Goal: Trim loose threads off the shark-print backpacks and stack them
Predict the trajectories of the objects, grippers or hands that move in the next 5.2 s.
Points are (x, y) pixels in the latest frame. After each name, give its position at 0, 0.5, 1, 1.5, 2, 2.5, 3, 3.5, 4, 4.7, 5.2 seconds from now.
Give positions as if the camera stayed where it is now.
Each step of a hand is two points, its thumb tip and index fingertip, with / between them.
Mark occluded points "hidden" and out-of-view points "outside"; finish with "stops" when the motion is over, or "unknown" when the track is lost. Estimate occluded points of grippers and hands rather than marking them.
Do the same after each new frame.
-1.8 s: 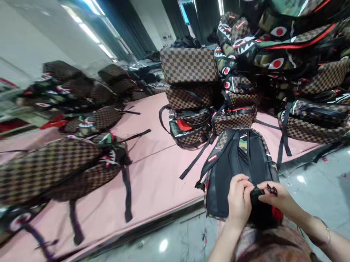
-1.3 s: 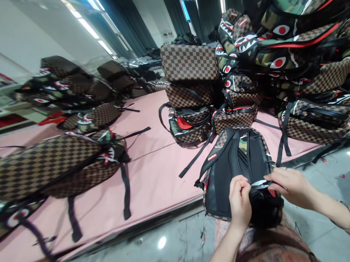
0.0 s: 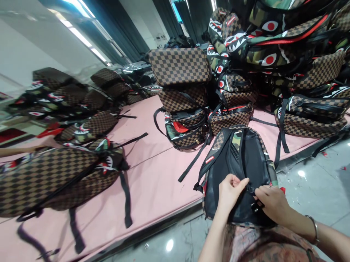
black thread snips with red ribbon: (259, 202) (269, 181) (265, 181) (271, 176) (266, 181) (275, 178) (269, 202) (266, 196) (262, 190) (257, 186) (259, 173)
left hand: (245, 179)/(240, 185) (244, 177)/(241, 185) (246, 178)/(243, 184) (248, 178)/(245, 186) (249, 178)/(245, 185) (243, 176)/(240, 182) (238, 179)/(239, 179) (252, 201)/(258, 199) (232, 188)/(235, 189) (247, 190)/(250, 191) (251, 193)/(256, 197)
right hand: (260, 195)/(257, 200) (269, 183)/(267, 180) (267, 182)/(265, 180) (270, 174)/(268, 175) (269, 183)/(266, 181) (270, 186)/(267, 179) (270, 204)/(265, 202) unknown

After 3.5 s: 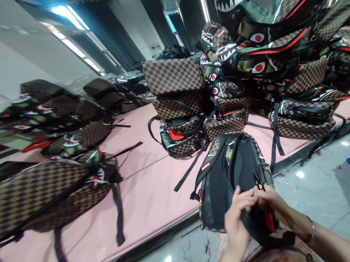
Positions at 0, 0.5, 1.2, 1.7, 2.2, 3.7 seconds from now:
black thread snips with red ribbon: (262, 201) (258, 195) (253, 191) (254, 177) (252, 181) (261, 191)
left hand: (247, 207)/(253, 204) (227, 195)/(231, 195) (243, 196)/(246, 197) (246, 198)/(252, 203) (240, 196)/(243, 191) (245, 193)/(242, 204)

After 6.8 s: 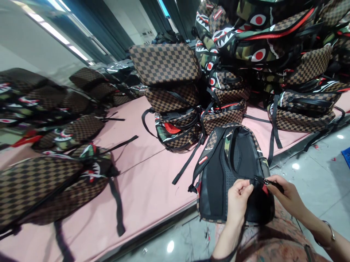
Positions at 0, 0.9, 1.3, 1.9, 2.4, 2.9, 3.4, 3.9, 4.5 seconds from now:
black thread snips with red ribbon: (268, 183) (270, 185) (277, 179) (257, 168) (274, 172) (268, 183) (269, 184) (263, 181) (275, 187)
right hand: (269, 186)/(265, 186) (270, 188)/(267, 181) (271, 180)/(267, 177) (251, 171)/(256, 179) (271, 171)/(267, 169) (268, 187)/(266, 181) (268, 186)/(265, 183) (268, 182)/(265, 189) (269, 186)/(269, 190)

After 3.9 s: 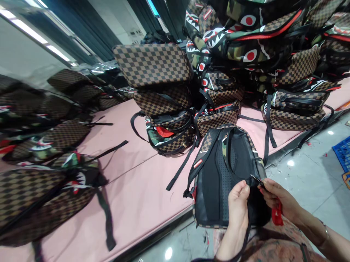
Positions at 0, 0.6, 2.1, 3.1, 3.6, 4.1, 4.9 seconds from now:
checkered shark-print backpack: (230, 178) (231, 178) (219, 149) (215, 158) (219, 164) (224, 159) (227, 158)
black thread snips with red ribbon: (260, 183) (272, 189) hidden (236, 143) (227, 138) (252, 109) (250, 123)
left hand: (251, 188)/(249, 182) (249, 188)/(248, 184) (174, 151)/(158, 137) (189, 125)/(196, 133) (194, 126)/(201, 134) (234, 105)/(233, 101) (223, 98)/(224, 102)

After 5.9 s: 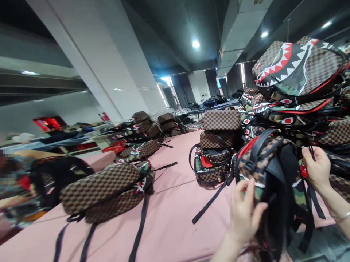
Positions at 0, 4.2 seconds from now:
checkered shark-print backpack: (271, 191) (194, 188)
checkered shark-print backpack: (221, 120) (261, 200)
black thread snips with red ribbon: (312, 153) (340, 235)
left hand: (263, 204)/(253, 181) (273, 260)/(276, 253)
right hand: (306, 148)/(306, 154) (330, 231)/(325, 233)

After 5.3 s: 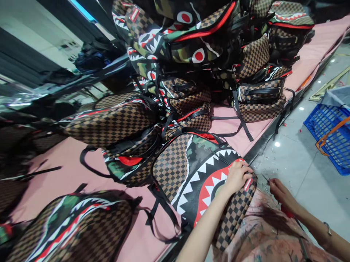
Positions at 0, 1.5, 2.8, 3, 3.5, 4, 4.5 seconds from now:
black thread snips with red ribbon: (269, 181) (258, 173) (255, 172) (257, 172) (251, 183) (252, 185) (262, 200)
left hand: (251, 175)/(253, 174) (241, 190)/(243, 193) (240, 192)/(243, 193) (240, 191)/(243, 194) (239, 191)/(242, 194) (239, 193)/(242, 189) (239, 194)/(245, 193)
right hand: (269, 181)/(269, 186) (261, 172)/(258, 172) (258, 171)/(256, 174) (259, 171)/(257, 172) (254, 178)/(251, 181) (256, 186)/(252, 185) (259, 203)/(258, 198)

